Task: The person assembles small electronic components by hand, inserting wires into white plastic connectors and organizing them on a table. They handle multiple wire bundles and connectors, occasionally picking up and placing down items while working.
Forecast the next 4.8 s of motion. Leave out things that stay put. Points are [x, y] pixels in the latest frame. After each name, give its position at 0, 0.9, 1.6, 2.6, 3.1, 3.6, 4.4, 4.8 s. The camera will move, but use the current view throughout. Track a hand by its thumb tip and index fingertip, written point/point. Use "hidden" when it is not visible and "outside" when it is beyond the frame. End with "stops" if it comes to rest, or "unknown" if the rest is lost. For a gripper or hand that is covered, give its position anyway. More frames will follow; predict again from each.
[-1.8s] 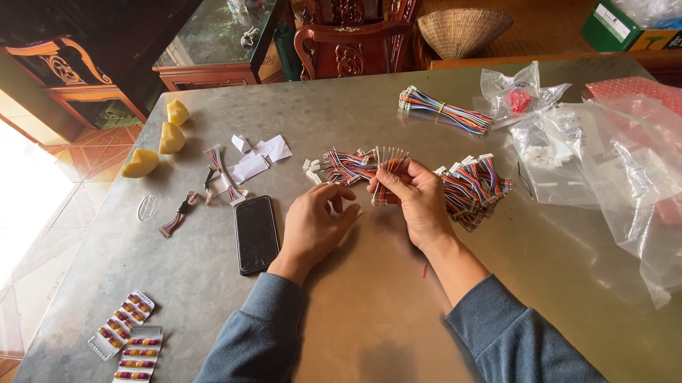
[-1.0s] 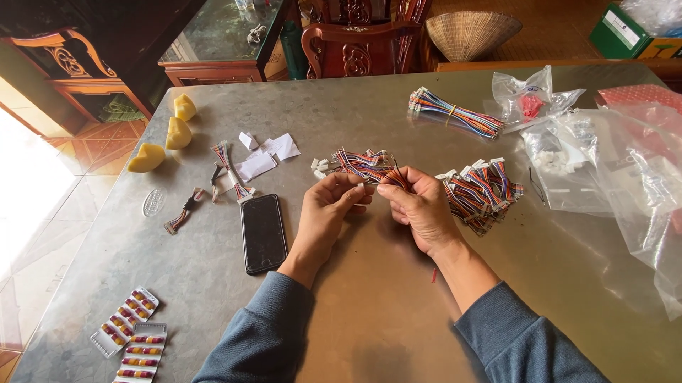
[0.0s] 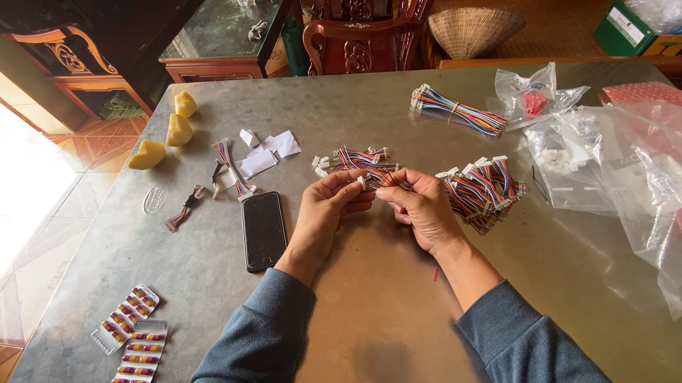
left hand: [359, 183]/[364, 173] [362, 186]/[367, 172] [362, 189]/[369, 174] [364, 191]/[370, 175] [363, 188]/[370, 177] [369, 187]/[373, 184] [369, 195]/[374, 175] [371, 196]/[375, 178]

